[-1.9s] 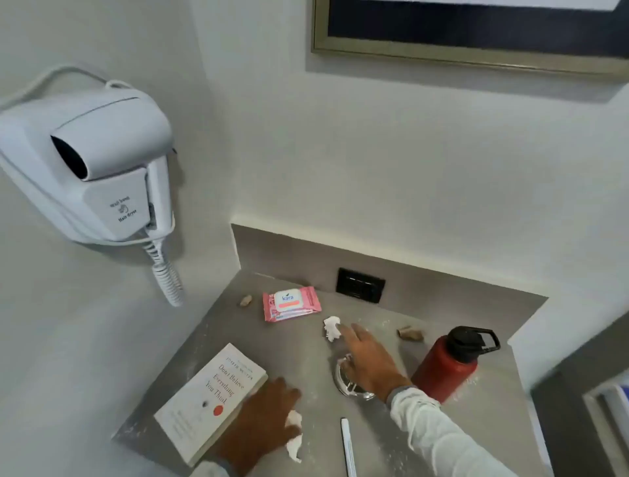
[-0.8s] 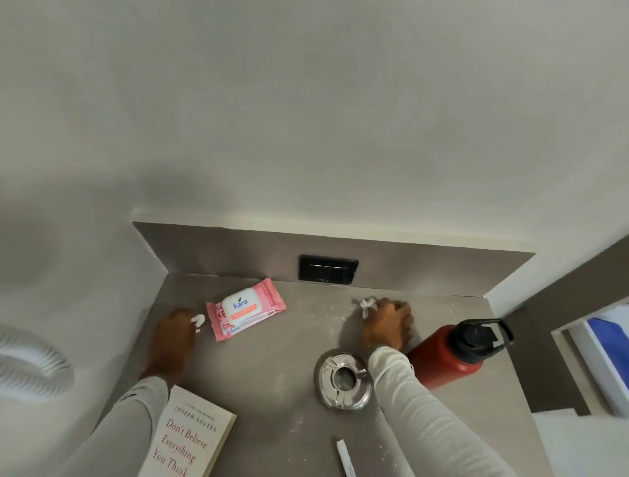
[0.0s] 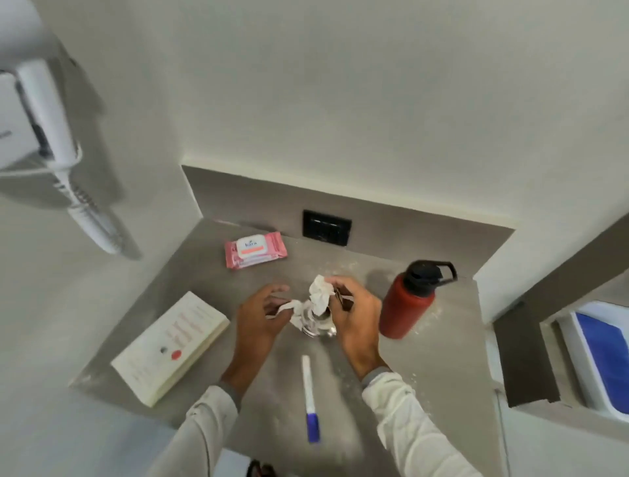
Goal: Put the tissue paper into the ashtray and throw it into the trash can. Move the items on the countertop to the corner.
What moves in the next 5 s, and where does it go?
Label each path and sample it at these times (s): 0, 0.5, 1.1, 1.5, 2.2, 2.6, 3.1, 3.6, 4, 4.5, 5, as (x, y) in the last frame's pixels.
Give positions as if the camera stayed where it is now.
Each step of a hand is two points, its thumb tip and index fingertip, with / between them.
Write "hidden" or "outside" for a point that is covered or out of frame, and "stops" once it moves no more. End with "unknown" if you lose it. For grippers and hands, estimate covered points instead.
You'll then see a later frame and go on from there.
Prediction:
crumpled white tissue: (293, 312) (564, 468) outside outside hidden hidden hidden hidden hidden hidden hidden
crumpled white tissue: (320, 294) (578, 446) outside outside hidden hidden hidden hidden hidden hidden hidden
white paperback book: (170, 347) (170, 347) (170, 347) (170, 347) (170, 347) (170, 347) (170, 347) (170, 347) (176, 342) (193, 284) (186, 260)
white marker with blue cap: (310, 398) (310, 398) (310, 398) (310, 398) (310, 398) (311, 389) (265, 298) (272, 270) (256, 271) stops
red water bottle with black lid: (410, 299) (410, 299) (410, 299) (410, 299) (410, 299) (410, 299) (374, 265) (361, 241) (365, 245) stops
left hand: (291, 313)/(290, 295) (563, 461)/(570, 456) outside outside (399, 464)/(365, 434) (325, 427)/(309, 406) (266, 319)/(257, 323) (265, 287)/(259, 292) (200, 353)/(193, 310) (223, 290)/(214, 272) (205, 289)/(201, 265)
right hand: (333, 300)/(324, 282) (569, 444)/(574, 436) outside outside (448, 410)/(467, 352) (397, 351)/(435, 307) (345, 285)/(374, 262) (334, 260)/(361, 238) (336, 261)/(366, 245) (277, 278)/(297, 270) (304, 309)/(317, 302)

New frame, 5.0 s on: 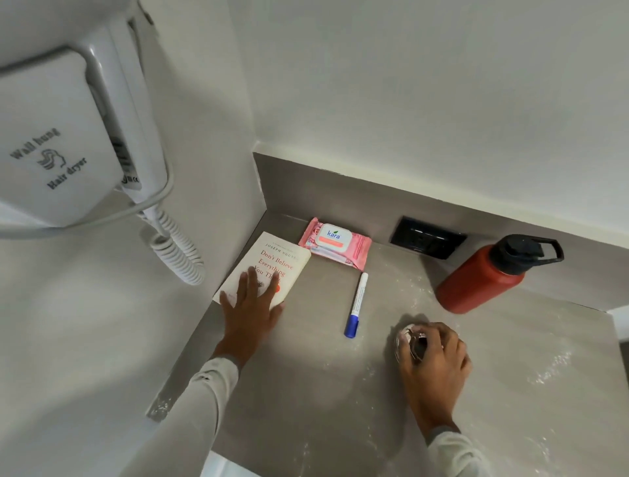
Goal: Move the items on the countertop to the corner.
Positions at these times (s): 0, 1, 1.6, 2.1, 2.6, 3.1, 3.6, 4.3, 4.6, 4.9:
white paperback book: (263, 273) (278, 261) stops
pink wet wipes pack: (336, 243) (339, 281) (300, 228) (288, 225) stops
round steel ashtray: (417, 345) (386, 315) (371, 292) (317, 274) (262, 253) stops
white marker with blue cap: (357, 305) (357, 305) (357, 305) (357, 305) (357, 305) (353, 288) (303, 249) (306, 255) stops
red water bottle with black lid: (488, 274) (488, 274) (488, 274) (488, 274) (488, 274) (488, 274) (488, 274) (400, 252) (343, 213) (336, 210)
left hand: (280, 304)/(273, 274) (329, 288)/(318, 259) (278, 243)/(283, 209) (276, 238)/(275, 231) (264, 274)/(265, 255) (265, 286)/(266, 264) (301, 291)/(313, 268) (266, 333)/(274, 300) (269, 316)/(280, 282) (271, 307)/(280, 273)
right hand: (402, 342)/(417, 335) (361, 324)/(381, 302) (347, 303)/(366, 281) (295, 287)/(308, 265) (291, 259)/(299, 243) (343, 305)/(354, 289) (387, 317)/(391, 301) (367, 276)/(399, 259) (317, 242)/(346, 229) (320, 249)/(340, 231)

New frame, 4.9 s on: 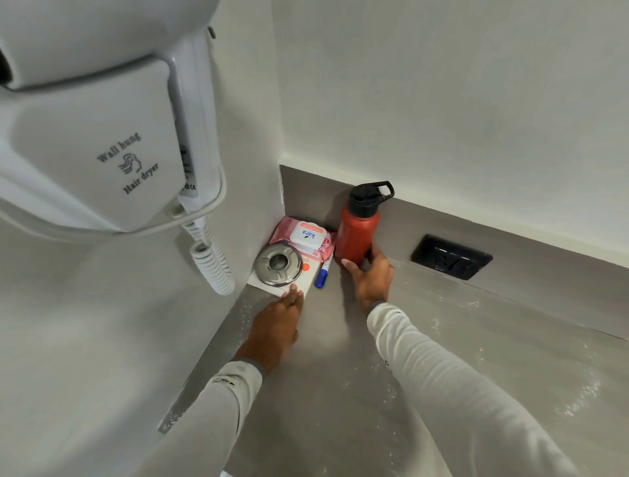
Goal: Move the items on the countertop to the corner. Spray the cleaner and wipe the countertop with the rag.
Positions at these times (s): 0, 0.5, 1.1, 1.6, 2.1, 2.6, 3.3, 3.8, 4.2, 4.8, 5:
left hand: (290, 321)/(300, 286) (403, 346)/(391, 319) outside outside outside outside outside outside outside outside outside
right hand: (341, 263)/(361, 246) (463, 344)/(478, 313) outside outside outside outside outside outside outside outside outside

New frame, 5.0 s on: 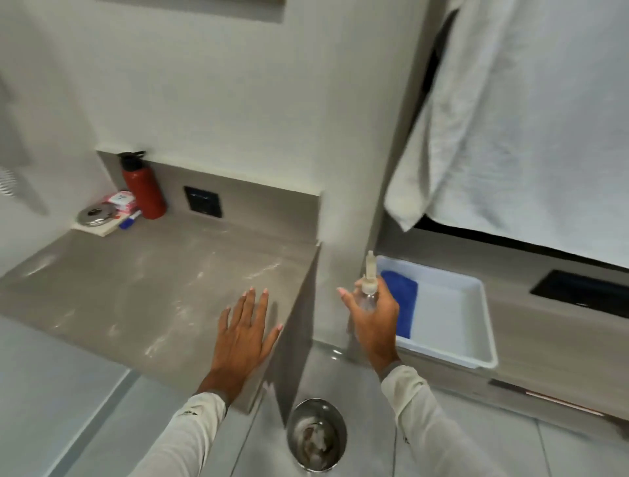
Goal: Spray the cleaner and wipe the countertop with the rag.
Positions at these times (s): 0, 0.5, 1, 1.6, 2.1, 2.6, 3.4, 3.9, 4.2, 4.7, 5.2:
clear spray bottle: (369, 290) (467, 273) (471, 283) (465, 287) (464, 288) (456, 292) stops
folded blue rag: (401, 300) (401, 300) (401, 300) (401, 300) (401, 300) (390, 305) (287, 319) (213, 367) (238, 306) (241, 304) (240, 309)
left hand: (279, 319)/(262, 297) (397, 336)/(389, 309) (406, 339)/(394, 308) (405, 339)/(390, 306) (406, 341)/(390, 302) (391, 333)/(373, 297) (188, 344)/(176, 332) (152, 352)/(145, 332) (162, 339)/(150, 316) (178, 310)/(168, 295) (255, 302)/(239, 287)
right hand: (339, 291)/(356, 290) (456, 273)/(467, 271) (461, 286)/(481, 271) (458, 292)/(473, 284) (454, 299)/(473, 293) (387, 300)/(406, 299) (279, 322)/(279, 314) (190, 382)/(180, 360) (228, 313)/(213, 303) (224, 306)/(218, 295) (297, 276)/(298, 269)

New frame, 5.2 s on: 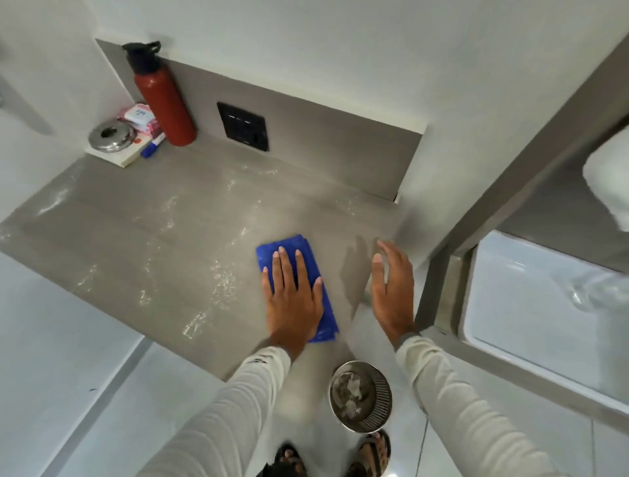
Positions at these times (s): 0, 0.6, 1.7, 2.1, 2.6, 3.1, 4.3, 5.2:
folded blue rag: (296, 287) (337, 227) (316, 288) (245, 238) (264, 185) (221, 224) (217, 249) (172, 237)
left hand: (316, 281)/(295, 256) (347, 248)/(371, 228) (336, 298)/(342, 269) (246, 246)/(266, 227) (278, 191)/(279, 170) (236, 232)/(239, 208) (239, 253)/(228, 227) (195, 258)/(209, 230)
right hand: (379, 256)/(378, 242) (370, 252)/(388, 243) (347, 204)/(353, 189) (323, 216)/(332, 203) (316, 218)/(332, 198) (302, 205)/(327, 194) (290, 204)/(314, 190) (255, 217)/(269, 195)

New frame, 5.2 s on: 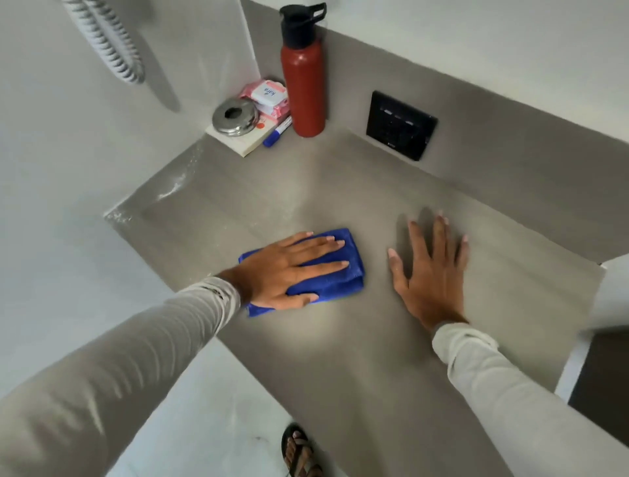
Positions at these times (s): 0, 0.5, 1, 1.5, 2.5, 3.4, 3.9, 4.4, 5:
folded blue rag: (307, 270) (339, 170) (329, 174) (321, 167) (284, 182) (281, 183) (292, 173) (272, 207) (195, 206)
left hand: (318, 289)/(340, 258) (360, 173)/(365, 144) (351, 167)/(333, 141) (339, 173)/(334, 142) (301, 185)/(293, 158) (298, 183)/(290, 153) (306, 174)/(304, 144) (286, 211)/(292, 181) (215, 207)/(207, 177)
right hand: (397, 251)/(418, 223) (362, 219)/(391, 195) (361, 217)/(390, 193) (360, 217)/(390, 194) (360, 218)/(389, 195) (329, 193)/(348, 175) (327, 192)/(348, 174) (329, 189)/(348, 176) (275, 201)/(293, 177)

